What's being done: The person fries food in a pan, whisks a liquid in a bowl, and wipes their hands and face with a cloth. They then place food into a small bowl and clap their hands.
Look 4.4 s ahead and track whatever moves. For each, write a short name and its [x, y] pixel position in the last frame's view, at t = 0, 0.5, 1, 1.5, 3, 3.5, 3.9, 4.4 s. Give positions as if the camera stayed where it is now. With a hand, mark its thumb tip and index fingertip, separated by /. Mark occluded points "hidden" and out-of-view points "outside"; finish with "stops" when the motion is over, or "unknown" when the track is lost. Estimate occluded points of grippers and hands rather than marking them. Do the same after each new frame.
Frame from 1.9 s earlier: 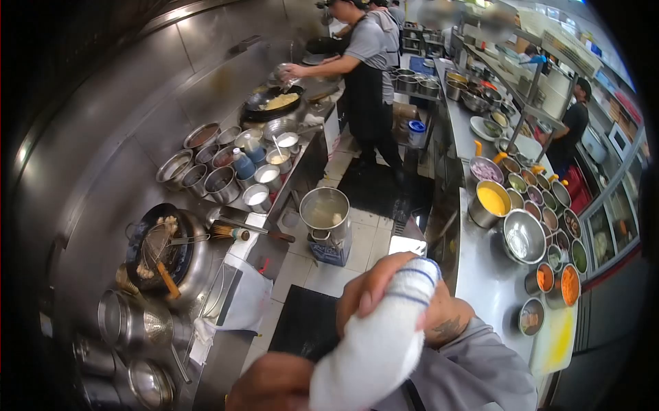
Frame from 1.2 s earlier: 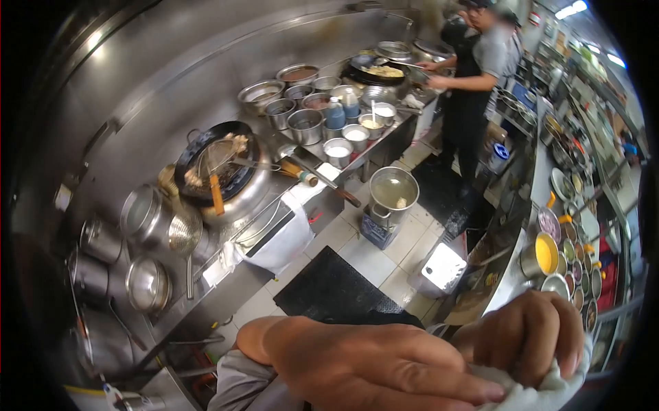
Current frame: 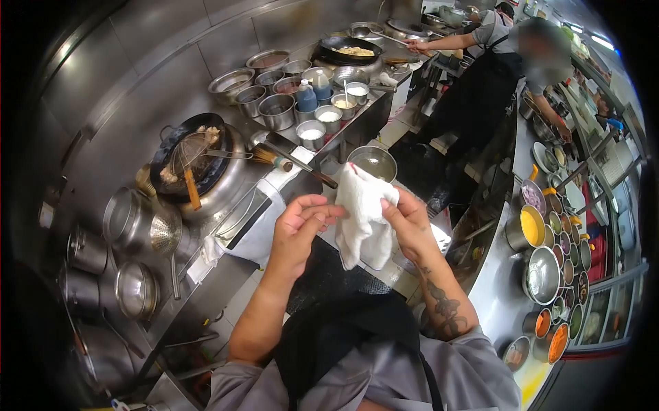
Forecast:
small white towel with red print and blue stripes: [364, 216] [359, 224] [356, 238] [369, 238] [405, 318] hidden hidden hidden
left hand: [330, 221]/[328, 194] [315, 203]/[323, 190] [317, 229]/[327, 219] [321, 244]/[341, 241] [392, 308]/[395, 302] [401, 311]/[405, 304] [391, 309]/[390, 304] [332, 287]/[336, 281]
right hand: [379, 206]/[372, 191] [412, 180]/[396, 177] [381, 223]/[377, 212] [373, 244]/[370, 224] [428, 329]/[421, 318] [508, 365]/[499, 360] [469, 321]/[461, 319] [351, 290]/[351, 290]

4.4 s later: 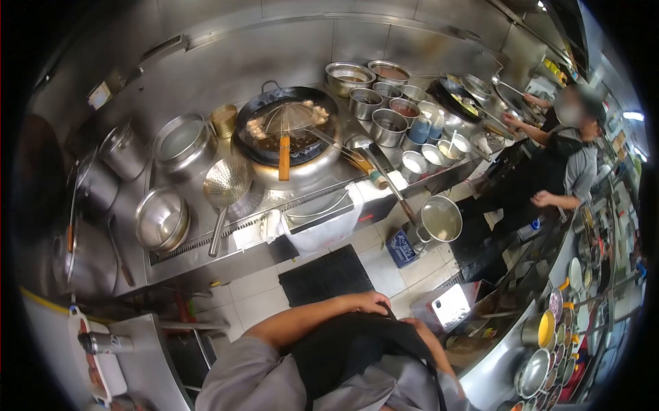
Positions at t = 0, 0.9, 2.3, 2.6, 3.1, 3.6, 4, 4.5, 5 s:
pink slice of meat: outside outside outside outside [518, 383] [468, 294] [353, 195] [290, 128] [299, 130]
left hand: [387, 316]/[389, 311] [343, 304]/[341, 303] [363, 329]/[362, 324] [382, 338]/[380, 332] [357, 325]/[356, 321] [287, 314]/[285, 309] [263, 327]/[260, 324] [288, 354]/[284, 354] [301, 355]/[296, 355]
right hand: [401, 325]/[398, 324] outside outside outside [525, 389]/[534, 379] [475, 295]/[484, 273] [363, 194]/[357, 167] [294, 133]/[288, 117] [358, 107]/[352, 88]

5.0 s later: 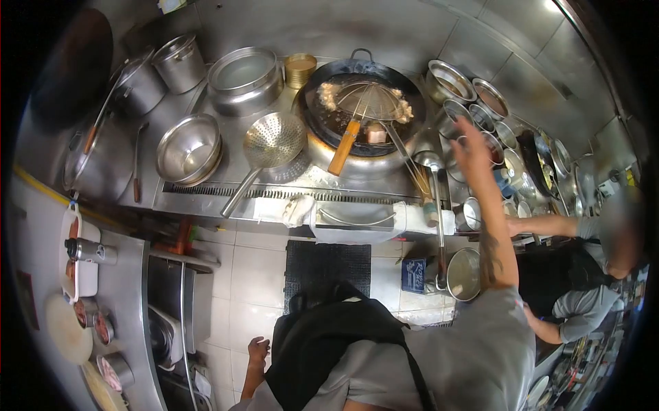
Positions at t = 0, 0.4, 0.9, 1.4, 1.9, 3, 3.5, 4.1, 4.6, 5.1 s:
large white cloth: [355, 234] [355, 234] [348, 240] [346, 264] [355, 260] [353, 253] outside stops
left hand: [268, 342]/[264, 338] [298, 279]/[291, 269] [336, 271]/[337, 266] [343, 288]/[353, 286] [336, 277]/[345, 275] [338, 282]/[332, 279] outside unknown
right hand: [457, 143]/[462, 118] [463, 307]/[478, 294] [356, 315]/[369, 297] [348, 288]/[351, 284] [347, 308]/[352, 301] [377, 363]/[396, 354] unknown

